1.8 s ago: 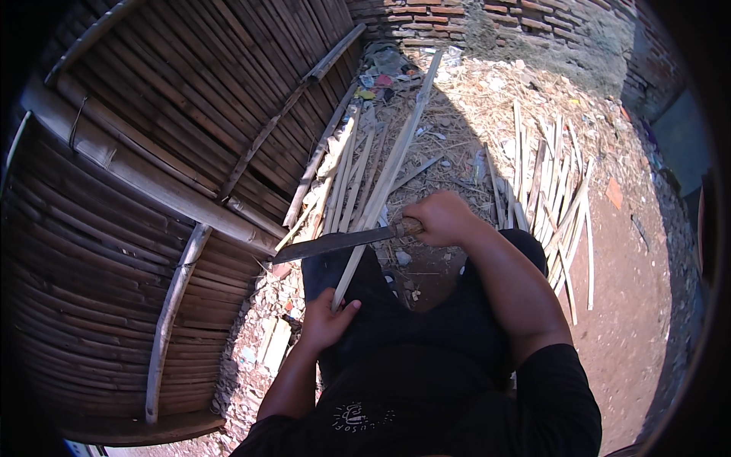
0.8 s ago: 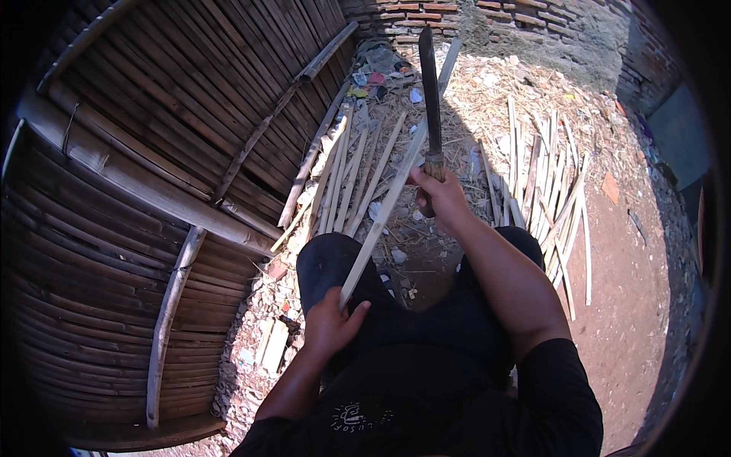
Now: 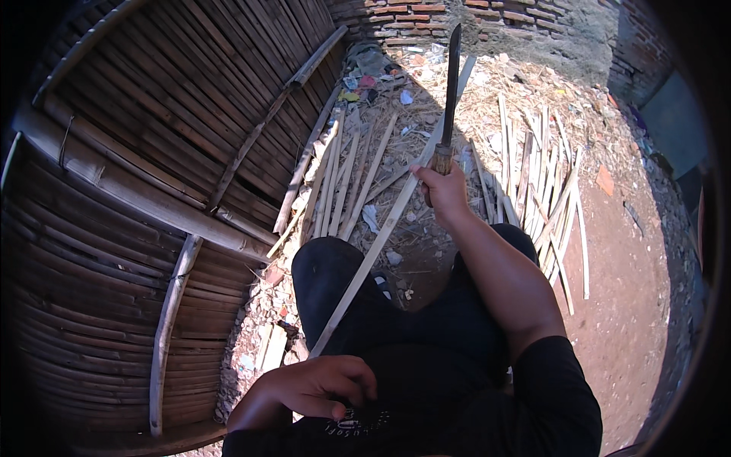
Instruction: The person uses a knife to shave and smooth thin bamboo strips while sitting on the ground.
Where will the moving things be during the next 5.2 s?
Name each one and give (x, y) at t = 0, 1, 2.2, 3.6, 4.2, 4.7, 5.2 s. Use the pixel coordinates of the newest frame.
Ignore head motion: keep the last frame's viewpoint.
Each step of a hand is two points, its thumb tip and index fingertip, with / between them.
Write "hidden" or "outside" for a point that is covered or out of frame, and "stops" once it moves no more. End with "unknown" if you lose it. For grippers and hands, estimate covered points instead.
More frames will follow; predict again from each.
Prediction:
long knife with wooden handle: (450, 112) (453, 112) (452, 110) (437, 114) (429, 115) (418, 114) (341, 225)
long thin bamboo strip: (410, 185) (407, 191) (400, 205) (390, 207) (386, 203) (384, 175) (371, 170)
left hand: (336, 421)/(371, 406) outside/(397, 434) outside/(460, 435) (344, 282)/(361, 274) (359, 289)/(343, 281) (347, 278)/(336, 279) (338, 277)/(331, 281)
right hand: (413, 166)/(429, 170) (415, 162)/(431, 168) (414, 164)/(428, 169) (404, 168)/(420, 174) (394, 166)/(410, 172) (405, 172)/(418, 172) (405, 224)/(408, 207)

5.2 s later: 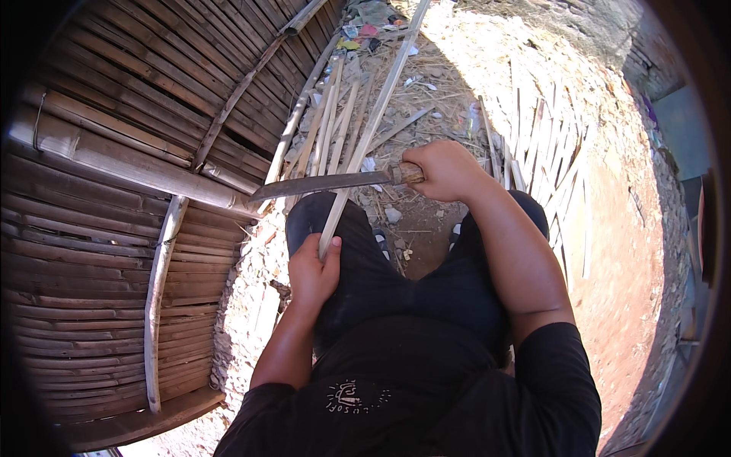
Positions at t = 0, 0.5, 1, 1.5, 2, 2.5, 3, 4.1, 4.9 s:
long knife with wooden handle: (339, 181) (337, 204) (358, 148) (394, 97) (358, 141) (340, 194) (371, 115) (352, 164) (358, 138)
left hand: (335, 238)/(326, 242) (337, 241)/(325, 245) (346, 247)/(328, 249) stops
right hand: (411, 182)/(415, 163) (409, 192)/(413, 174) (424, 166)/(432, 153) (435, 145)/(443, 130) (423, 165)/(428, 149) (410, 185)/(415, 169) (430, 153)/(437, 138) (425, 163)/(428, 147) (431, 156)/(433, 140)

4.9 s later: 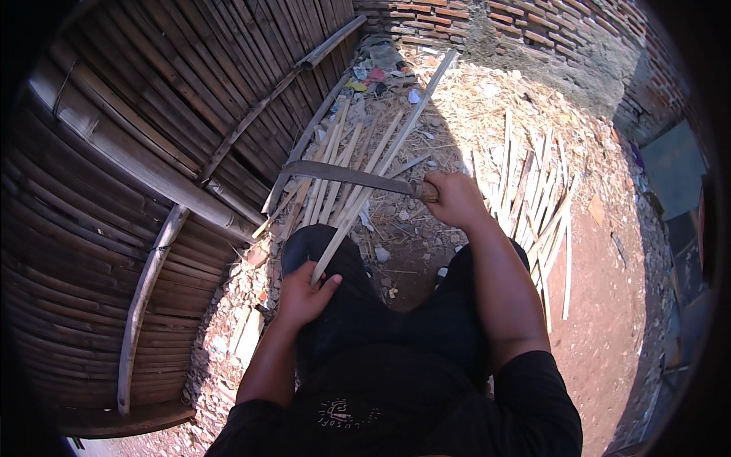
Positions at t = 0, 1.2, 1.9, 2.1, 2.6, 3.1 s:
long knife with wooden handle: (362, 178) (372, 164) (412, 129) (343, 207) (428, 118) (360, 185)
right hand: (426, 201)/(429, 187) (425, 195)/(432, 185) (437, 179)/(444, 172) (410, 214)/(411, 199) (447, 173)/(458, 166) (425, 202)/(428, 188)

